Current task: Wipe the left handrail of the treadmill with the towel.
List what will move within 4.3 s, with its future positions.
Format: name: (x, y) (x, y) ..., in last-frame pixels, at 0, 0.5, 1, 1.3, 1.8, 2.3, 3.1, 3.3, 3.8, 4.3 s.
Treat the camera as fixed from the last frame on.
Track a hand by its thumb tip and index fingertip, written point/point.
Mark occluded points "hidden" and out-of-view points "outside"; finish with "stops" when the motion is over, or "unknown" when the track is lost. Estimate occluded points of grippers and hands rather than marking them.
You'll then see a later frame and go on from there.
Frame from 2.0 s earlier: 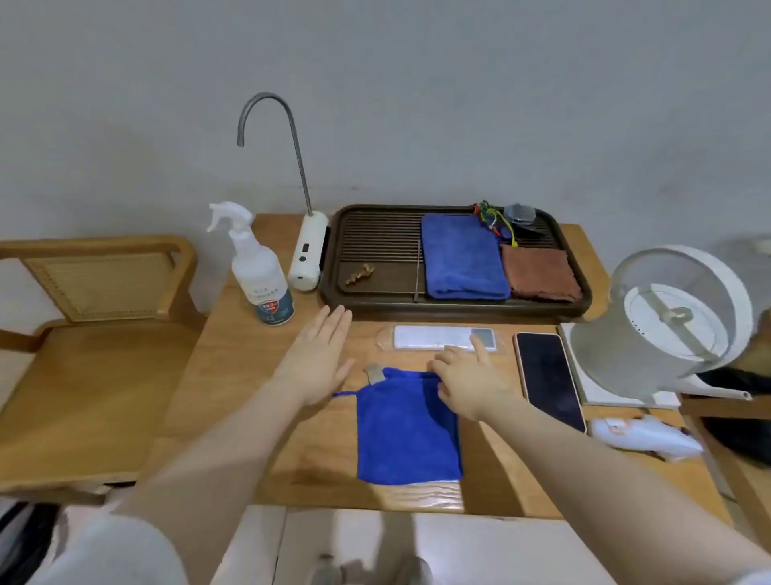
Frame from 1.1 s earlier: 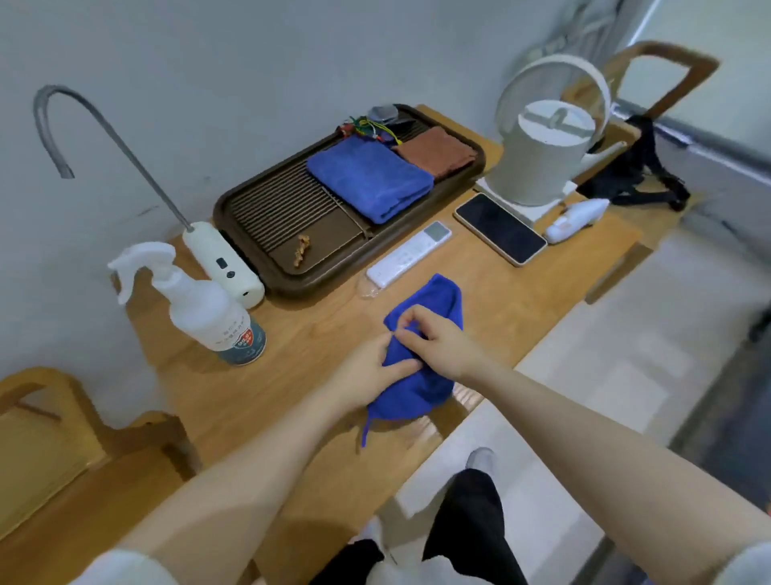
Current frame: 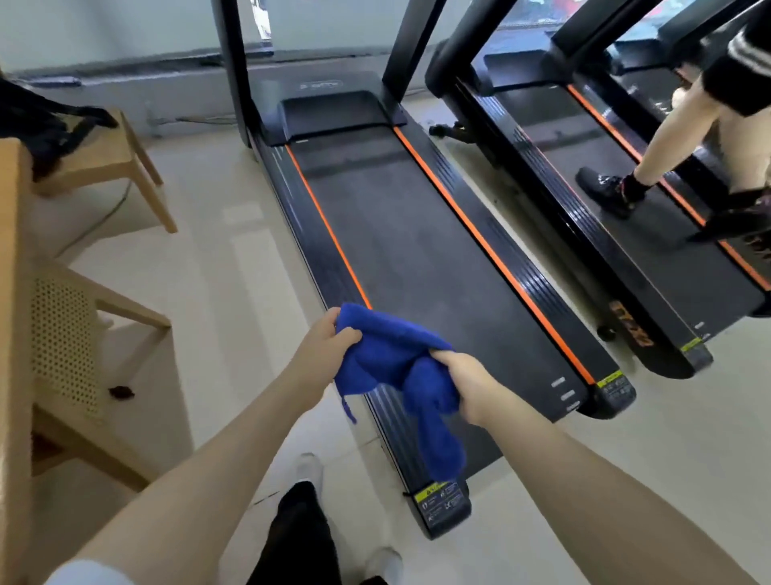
bright blue towel with hanging loop: (404, 365) (406, 222) (400, 141) (406, 20) outside outside outside outside outside outside
left hand: (357, 334)/(369, 322) (377, 247)/(390, 245) (375, 106)/(392, 91) outside outside outside outside outside outside outside
right hand: (425, 353)/(414, 364) (418, 208)/(397, 200) (411, 114)/(397, 123) outside outside outside outside outside outside outside

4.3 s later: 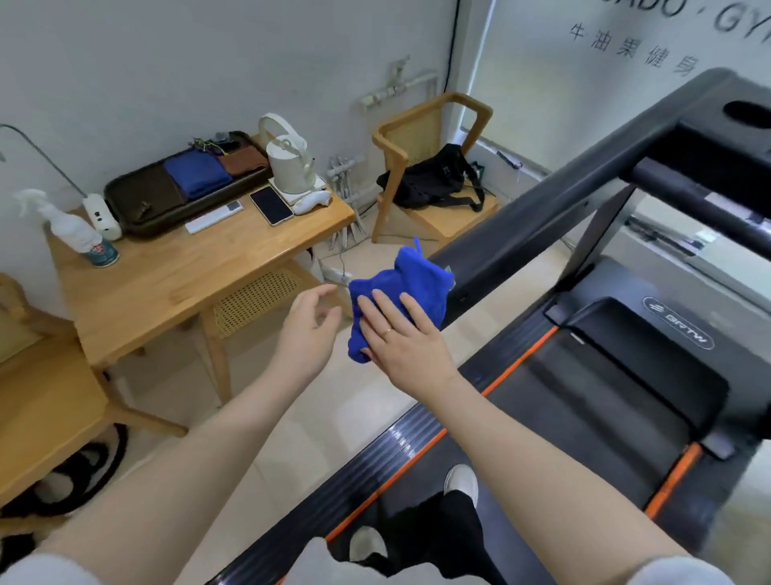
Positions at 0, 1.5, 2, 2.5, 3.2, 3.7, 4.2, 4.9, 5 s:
bright blue towel with hanging loop: (404, 293) (450, 232) (485, 220) (501, 201) (564, 169) (511, 248) (545, 228) (549, 185) (544, 184)
left hand: (334, 303)/(335, 280) (396, 204)/(428, 248) (406, 232)/(411, 259) (471, 244)/(437, 270) (470, 246)/(445, 242) (472, 246)/(470, 235) (476, 247)/(481, 232) (557, 214)/(528, 211) (555, 214)/(519, 214)
right hand: (374, 342)/(368, 317) (412, 275)/(412, 266) (457, 213)/(467, 221) (473, 191)/(495, 208) (538, 166)/(542, 182) (503, 247)/(504, 246) (504, 230)/(544, 212) (538, 165)/(532, 182) (519, 166)/(541, 180)

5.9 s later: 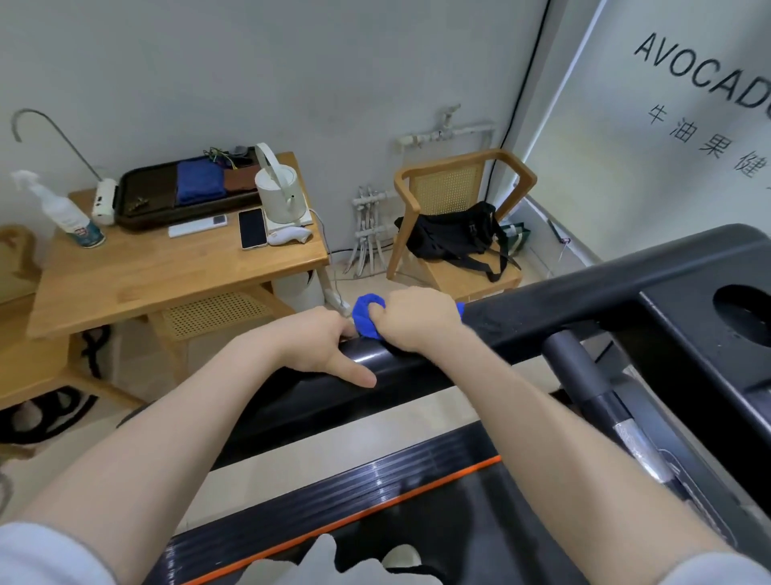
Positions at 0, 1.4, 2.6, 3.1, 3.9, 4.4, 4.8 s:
bright blue towel with hanging loop: (392, 317) (475, 352) (516, 295) (562, 282) (619, 261) (689, 236) (731, 239)
left hand: (378, 374)/(359, 356) (382, 375)/(394, 346) (484, 323)/(464, 292) (535, 330)/(517, 294) (604, 271)/(564, 283) (632, 287)/(615, 280) (624, 291)/(619, 284)
right hand: (378, 302)/(399, 323) (470, 344)/(506, 345) (485, 274)/(511, 296) (530, 276)/(528, 286) (581, 254)/(603, 272) (638, 244)/(634, 245) (721, 241)/(725, 216)

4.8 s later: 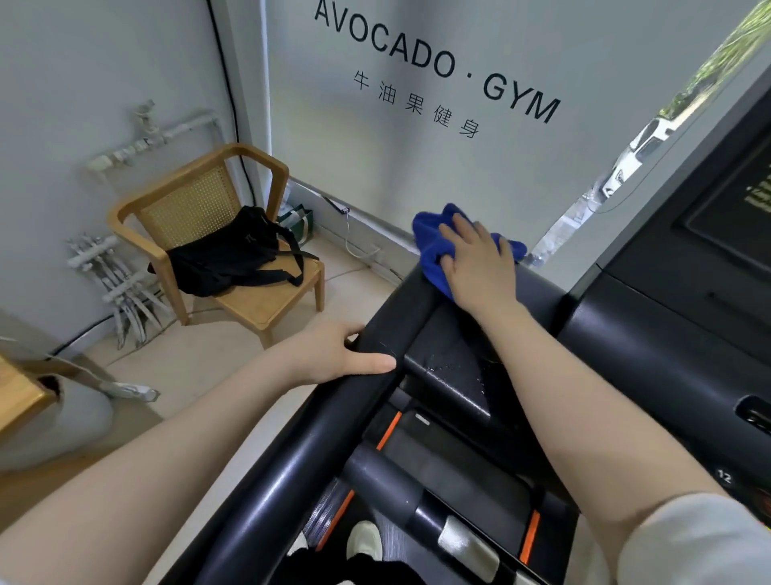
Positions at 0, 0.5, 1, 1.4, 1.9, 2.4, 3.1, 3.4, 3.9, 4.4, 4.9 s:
bright blue towel with hanging loop: (455, 247) (490, 272) (531, 300) (495, 314) (487, 350) (460, 337) (497, 327) (522, 341) (445, 318) (442, 329) (517, 305)
left hand: (394, 362)/(389, 339) (411, 365)/(422, 290) (409, 375)/(422, 289) (406, 372)/(423, 290) (405, 372)/(420, 291) (405, 374)/(422, 291) (403, 371)/(420, 291) (405, 374)/(419, 291) (415, 385)/(417, 288) (414, 389)/(420, 296) (412, 380)/(408, 292)
right hand: (449, 253)/(443, 224) (481, 299)/(464, 260) (542, 341)/(525, 335) (488, 336)/(462, 297) (478, 337)/(502, 354) (463, 332)/(467, 340) (494, 334)/(460, 315) (534, 333)/(498, 321) (417, 328)/(428, 271) (425, 352)/(416, 293) (536, 295)/(535, 292)

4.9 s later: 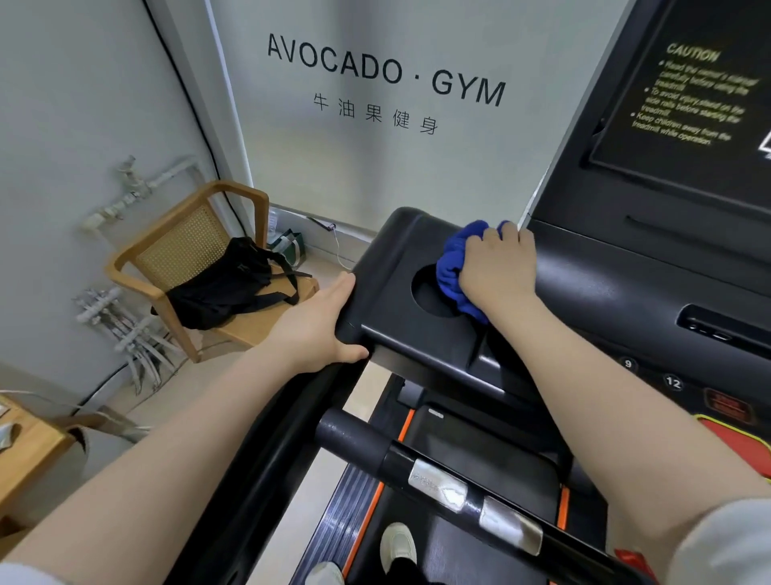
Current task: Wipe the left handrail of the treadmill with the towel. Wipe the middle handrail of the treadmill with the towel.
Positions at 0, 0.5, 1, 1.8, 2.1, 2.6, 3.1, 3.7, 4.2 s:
bright blue towel with hanging loop: (465, 268) (456, 334) (435, 336) (402, 369) (390, 392) (373, 444) (367, 449) (440, 495) (582, 579)
left hand: (372, 347)/(358, 271) (371, 351)/(360, 285) (370, 343)/(354, 274) (324, 360)/(327, 326) (322, 359)/(323, 324) (321, 358)/(321, 325) (327, 359)/(323, 327) (358, 469)/(393, 418) (395, 525)/(418, 456)
right hand: (478, 254)/(480, 253) (470, 328)/(473, 317) (457, 386)/(450, 336) (423, 385)/(412, 384) (402, 397)/(395, 397) (369, 431)/(376, 441) (351, 415)/(361, 419) (415, 482)/(439, 449) (609, 573)/(632, 562)

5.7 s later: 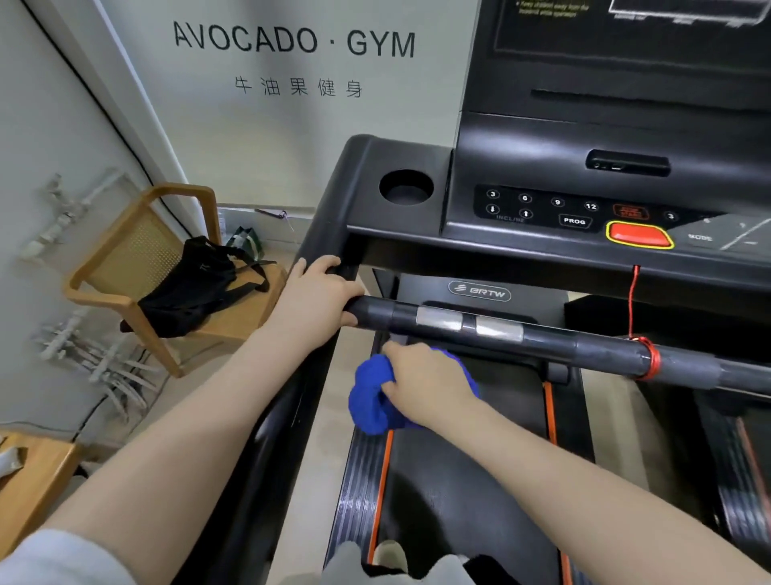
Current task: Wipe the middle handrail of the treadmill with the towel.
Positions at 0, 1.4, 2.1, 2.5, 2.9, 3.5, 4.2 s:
bright blue towel with hanging loop: (395, 390) (608, 333) outside (720, 368) (730, 366) (668, 356) (691, 364)
left hand: (358, 313)/(363, 287) (484, 337)/(483, 310) (614, 364)/(598, 304) (621, 363)/(609, 324) (621, 361)/(607, 321) (599, 365)/(580, 319) (599, 361)/(585, 326)
right hand: (396, 371)/(393, 369) (573, 299)/(591, 312) (736, 306)/(731, 289) (647, 342)/(644, 339) (688, 332)/(673, 349) (611, 322)/(623, 331) (625, 348)/(638, 343)

